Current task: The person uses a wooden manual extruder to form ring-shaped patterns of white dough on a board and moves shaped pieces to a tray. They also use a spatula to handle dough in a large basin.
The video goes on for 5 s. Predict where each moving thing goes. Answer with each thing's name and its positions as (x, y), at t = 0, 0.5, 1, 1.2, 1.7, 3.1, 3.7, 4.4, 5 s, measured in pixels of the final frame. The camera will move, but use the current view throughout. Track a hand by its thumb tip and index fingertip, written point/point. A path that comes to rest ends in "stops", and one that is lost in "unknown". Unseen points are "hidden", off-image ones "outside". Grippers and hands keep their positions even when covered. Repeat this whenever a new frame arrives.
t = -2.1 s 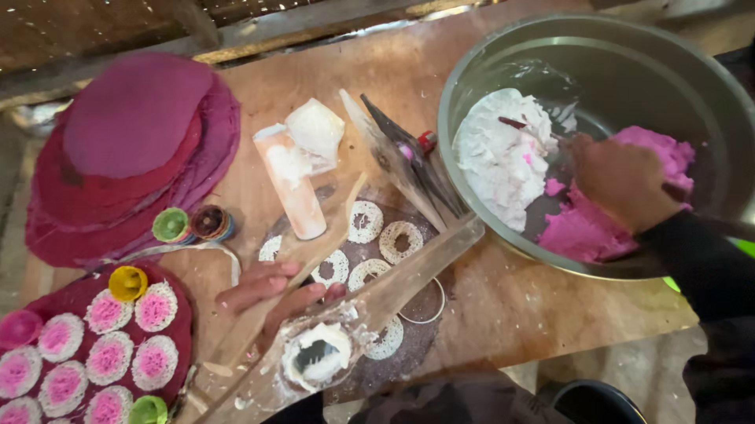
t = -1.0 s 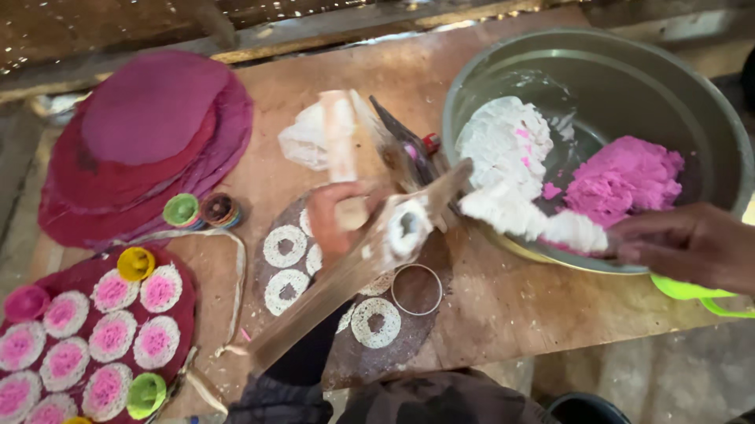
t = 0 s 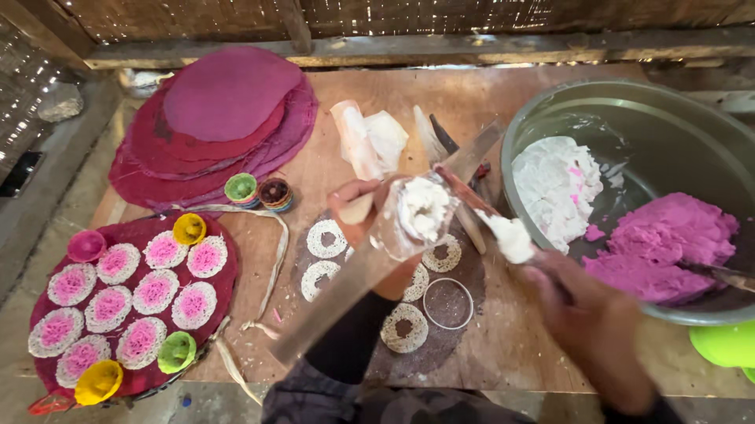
wooden extruder barrel with black nozzle: (415, 214) (367, 196) (309, 222) (325, 231) (371, 246) (463, 229) (469, 254) (450, 301) (445, 308)
light wooden plunger with white piston: (357, 200) (336, 166) (415, 256) (427, 295) (568, 281) (509, 236) (505, 240) (476, 277) (467, 291)
wooden dough spatula: (501, 230) (518, 229) (638, 243) (615, 220) stops
left hand: (426, 194)/(394, 174) (300, 186)/(355, 157) (351, 238)/(360, 186) (383, 270)/(410, 231) (392, 245)/(383, 223) (292, 270)/(288, 269) (332, 208)/(297, 179) (338, 218)/(375, 231) (340, 233)/(367, 244)
right hand: (532, 272)/(536, 258) (570, 282)/(567, 270) (552, 203)/(566, 195) (448, 282)/(438, 263) (578, 286)/(543, 225) (501, 306)/(460, 269) (516, 318)/(495, 290) (528, 297)/(527, 329) (507, 308)/(521, 336)

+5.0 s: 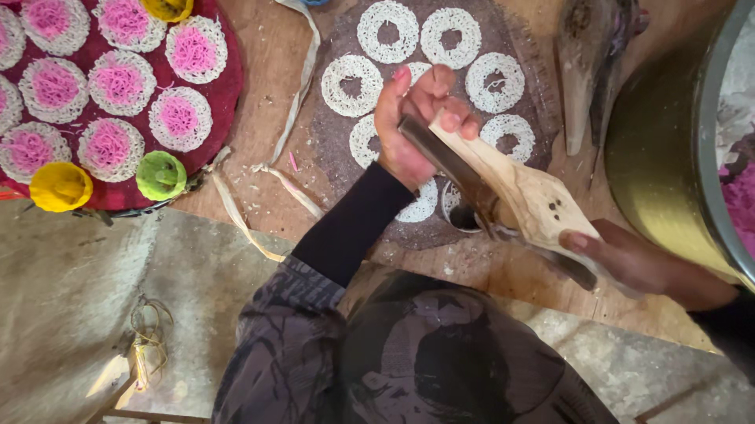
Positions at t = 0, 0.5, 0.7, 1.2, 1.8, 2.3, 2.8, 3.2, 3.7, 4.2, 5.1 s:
wooden extruder barrel with black nozzle: (493, 210) (485, 194) (466, 192) (559, 164) outside outside stops
light wooden plunger with white piston: (540, 206) (532, 186) (508, 187) (623, 164) outside outside stops
dark wooden extruder barrel with red nozzle: (621, 35) (621, 35) (621, 35) (621, 35) (621, 35) (621, 35) outside (716, 24) (474, 248) (410, 190) (391, 173)
weathered wooden plunger with pink-stained piston: (580, 29) (580, 29) (580, 29) (580, 29) (580, 29) (580, 29) outside (692, 0) (535, 229) (445, 162) (422, 153)
left hand: (399, 69)/(433, 100) (397, 56)/(421, 83) (367, 60)/(393, 84) (424, 18)/(485, 6) (300, 108)/(281, 83) (310, 97)/(297, 102) (519, 225)/(510, 223) (497, 256)/(495, 250) outside (277, 22)/(341, 88) (297, 51)/(330, 100)
right hand: (569, 234)/(559, 260) (548, 222)/(567, 236) (525, 223)/(544, 241) (631, 219)/(608, 235) outside (550, 27)/outside (562, 85)/(642, 46) (607, 61)/(693, 31) (560, 249)/(538, 201) (525, 176)/(520, 218) (494, 177)/(511, 198)

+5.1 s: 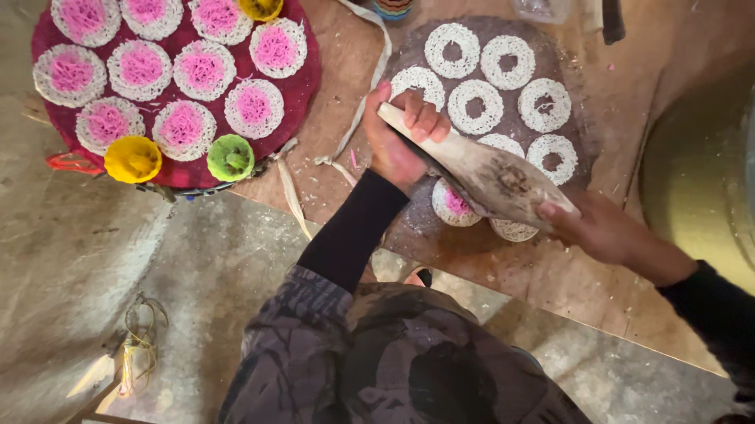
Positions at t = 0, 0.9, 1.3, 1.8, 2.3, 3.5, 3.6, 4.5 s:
dark wooden extruder barrel with red nozzle: (466, 194) (494, 162) (470, 148) (445, 142) (449, 134) hidden hidden hidden
weathered wooden plunger with pink-stained piston: (501, 179) (625, 157) (588, 91) (485, 82) (506, 86) (367, 140) (361, 145) (550, 210)
thin white ring mold: (514, 220) (514, 220) (514, 220) (514, 220) (514, 220) (514, 220) (506, 216) (594, 244)
left hand: (381, 76)/(404, 122) (458, 197)/(467, 142) outside/(408, 54) (331, 24)/(364, 69) (354, 26)/(418, 33) (382, 164)/(369, 131) (367, 167)/(351, 137) (477, 203)/(468, 169)
right hand: (543, 205)/(553, 226) (584, 200)/(565, 218) (558, 139)/(537, 180) (517, 131)/(530, 161) (530, 127)/(532, 152) (529, 218)/(543, 173) (504, 244)/(536, 191) (630, 254)/(680, 225)

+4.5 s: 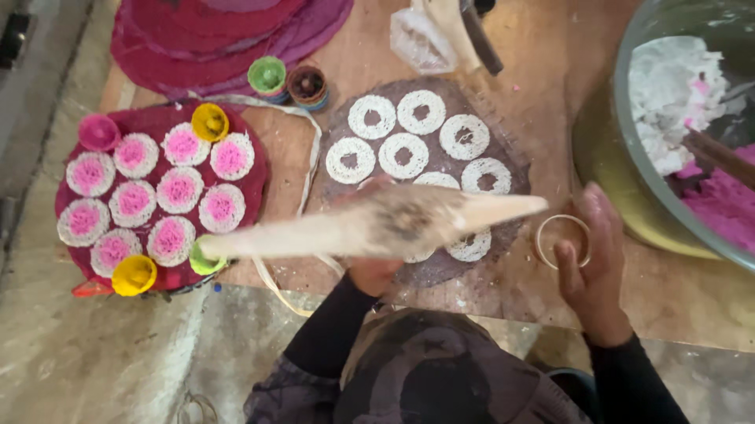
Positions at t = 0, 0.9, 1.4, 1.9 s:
dark wooden extruder barrel with red nozzle: hidden (437, 229) (459, 238) outside
weathered wooden plunger with pink-stained piston: (395, 221) (610, 229) (754, 184) outside
thin white ring mold: (564, 241) (550, 230) stops
left hand: (415, 233)/(398, 207) (416, 258)/(398, 231) (469, 270)/(487, 235) (707, 6)/outside
right hand: (551, 240)/(581, 202) (578, 209)/(615, 147) outside outside

